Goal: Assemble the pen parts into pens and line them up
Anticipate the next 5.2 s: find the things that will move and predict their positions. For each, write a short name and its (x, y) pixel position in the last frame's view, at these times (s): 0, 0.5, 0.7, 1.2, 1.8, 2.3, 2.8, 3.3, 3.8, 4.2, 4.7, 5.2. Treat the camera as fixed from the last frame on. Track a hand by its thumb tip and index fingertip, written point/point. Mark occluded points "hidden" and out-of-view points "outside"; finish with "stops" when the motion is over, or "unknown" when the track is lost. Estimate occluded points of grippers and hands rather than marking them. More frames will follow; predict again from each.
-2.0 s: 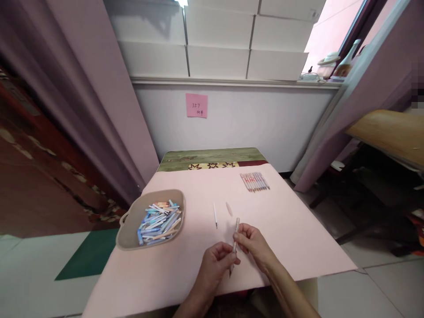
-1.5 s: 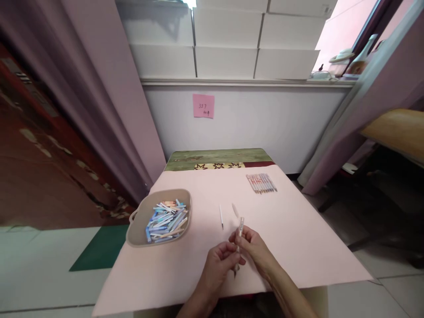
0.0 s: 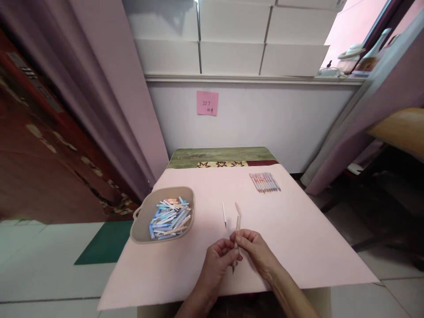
peach pen: (236, 243) (236, 241) (237, 241) (236, 241) (238, 238) (236, 232) (246, 223) (254, 202) (252, 181) (252, 180) (253, 185) (253, 185)
left hand: (241, 249)/(238, 250) (239, 244)/(244, 245) (241, 245)/(243, 247) (242, 245)/(243, 251) (243, 247)/(244, 248) (244, 247)/(241, 246) (233, 237)/(231, 236) (219, 233)/(219, 229) (218, 231)/(219, 228) (219, 231)/(220, 231) (217, 233)/(220, 234) (216, 240)/(221, 239)
right hand: (237, 238)/(233, 242) (239, 236)/(229, 238) (239, 238)/(233, 243) (237, 237)/(237, 246) (239, 234)/(242, 241) (240, 234)/(240, 238) (247, 224)/(247, 228) (257, 204)/(259, 207) (254, 183)/(254, 182) (249, 185)/(250, 188) (234, 208)/(237, 209) (226, 217)/(228, 222)

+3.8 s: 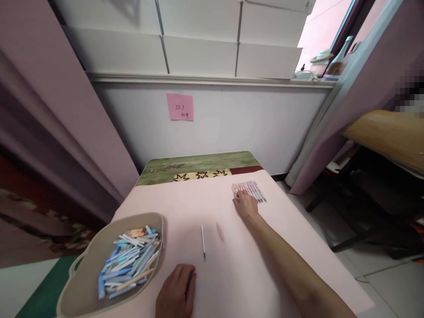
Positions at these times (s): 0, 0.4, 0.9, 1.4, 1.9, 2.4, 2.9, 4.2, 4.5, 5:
pink pen upper barrel: hidden hidden hidden hidden hidden hidden hidden (157, 247) (167, 225) (161, 214)
left hand: (193, 276)/(195, 271) (194, 277)/(196, 275) (192, 280)/(196, 279) (189, 293)/(196, 289) (131, 252)/(141, 239) (118, 290)/(119, 294) (141, 278)/(142, 263) (140, 246)/(140, 241) (181, 252)/(188, 237) (183, 236)/(184, 228)
right hand: (238, 199)/(238, 197) (232, 203)/(234, 205) (215, 236)/(219, 236) (206, 249)/(209, 254) (205, 255)/(208, 258) (204, 255)/(208, 259) (205, 255)/(207, 259) (204, 254)/(207, 258) (204, 254)/(207, 257) (205, 252)/(208, 253)

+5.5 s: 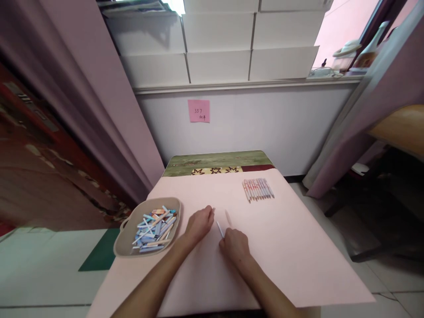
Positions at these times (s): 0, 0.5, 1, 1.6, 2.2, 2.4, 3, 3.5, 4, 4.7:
white pen refill: (218, 231) (224, 237) (224, 234) (224, 230) (218, 229) (217, 232) (208, 230) (209, 226) stops
pink pen lower barrel: (229, 218) (228, 217) (226, 219) hidden hidden hidden hidden (231, 223) (228, 230) (229, 230)
pink pen upper barrel: (213, 210) (200, 222) (202, 226) (201, 225) (199, 223) stops
left hand: (214, 214)/(214, 217) (202, 227)/(203, 222) (203, 231)/(204, 227) (199, 226)/(201, 225) (199, 225)/(202, 223) (198, 225)/(200, 222) (200, 226)/(202, 225) (197, 223)/(199, 223) stops

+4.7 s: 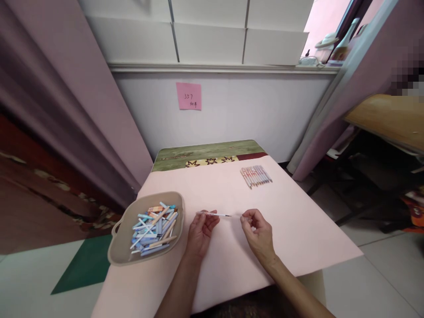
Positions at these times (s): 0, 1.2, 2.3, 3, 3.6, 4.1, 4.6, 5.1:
pink pen lower barrel: (238, 216) (229, 222) (226, 223) (225, 227) (226, 226) (225, 225) (225, 224) (224, 230)
pink pen upper barrel: (205, 213) (212, 216) (211, 215) (211, 216) (209, 215) (209, 213) (209, 212) (214, 216)
left hand: (206, 214)/(207, 213) (213, 217)/(214, 217) (212, 217)/(213, 216) (212, 217)/(213, 217) (210, 215)/(211, 214) (210, 214)/(211, 213) (210, 213)/(211, 212) (215, 215)/(215, 215)
right hand: (243, 218)/(244, 219) (235, 222)/(233, 226) (232, 226)/(234, 231) (228, 231)/(232, 233) (252, 190)/(254, 193) (250, 184)/(251, 186) (250, 184)/(251, 187) (229, 241)/(228, 240)

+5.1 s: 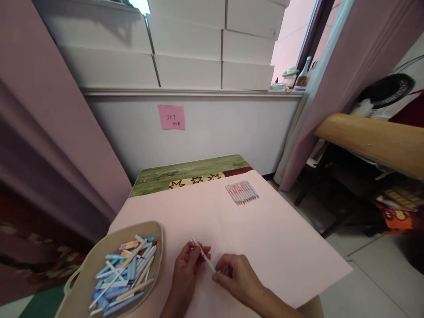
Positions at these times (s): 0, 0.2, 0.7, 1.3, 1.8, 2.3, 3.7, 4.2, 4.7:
beige basket of pen parts: (116, 272) (116, 272) (116, 272) (116, 272) (121, 272) (207, 254) (197, 248) stops
left hand: (200, 247)/(200, 247) (199, 246)/(199, 241) (203, 246)/(204, 239) (212, 260)/(208, 250) (133, 313)/(145, 303) (227, 292)/(228, 295) (194, 263)/(200, 237) (176, 262)/(181, 269) (178, 262)/(184, 260)
right hand: (217, 280)/(216, 278) (221, 260)/(220, 262) (236, 203)/(237, 204) (235, 203)/(239, 205) (242, 232)/(253, 243) (238, 237)/(236, 239) (204, 264)/(193, 231) (215, 237)/(212, 237) (204, 232)/(202, 234)

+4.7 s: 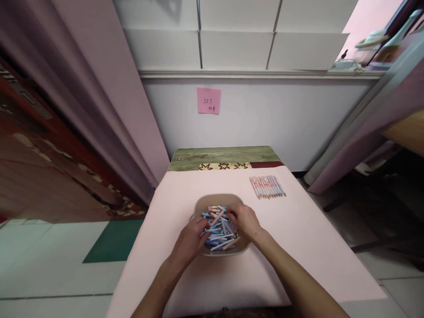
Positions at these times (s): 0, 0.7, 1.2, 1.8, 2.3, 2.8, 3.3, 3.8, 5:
peach pen upper barrel: hidden (213, 210) (216, 210) (195, 225) (199, 225) (199, 222) (199, 222) (197, 223) (192, 223)
left hand: (208, 232)/(212, 231) (210, 223)/(215, 222) (216, 214)/(218, 216) (199, 226)/(197, 223) (203, 227)/(204, 226) (202, 220)/(200, 221) (200, 220)/(198, 219) (198, 221)/(195, 220) (192, 221)/(190, 223)
right hand: (229, 214)/(226, 214) (239, 213)/(236, 210) (248, 215)/(246, 209) (221, 237)/(217, 235) (223, 220)/(220, 220) (217, 226)/(220, 228) (226, 226)/(223, 228) (224, 229)/(224, 230) (208, 237)/(207, 237)

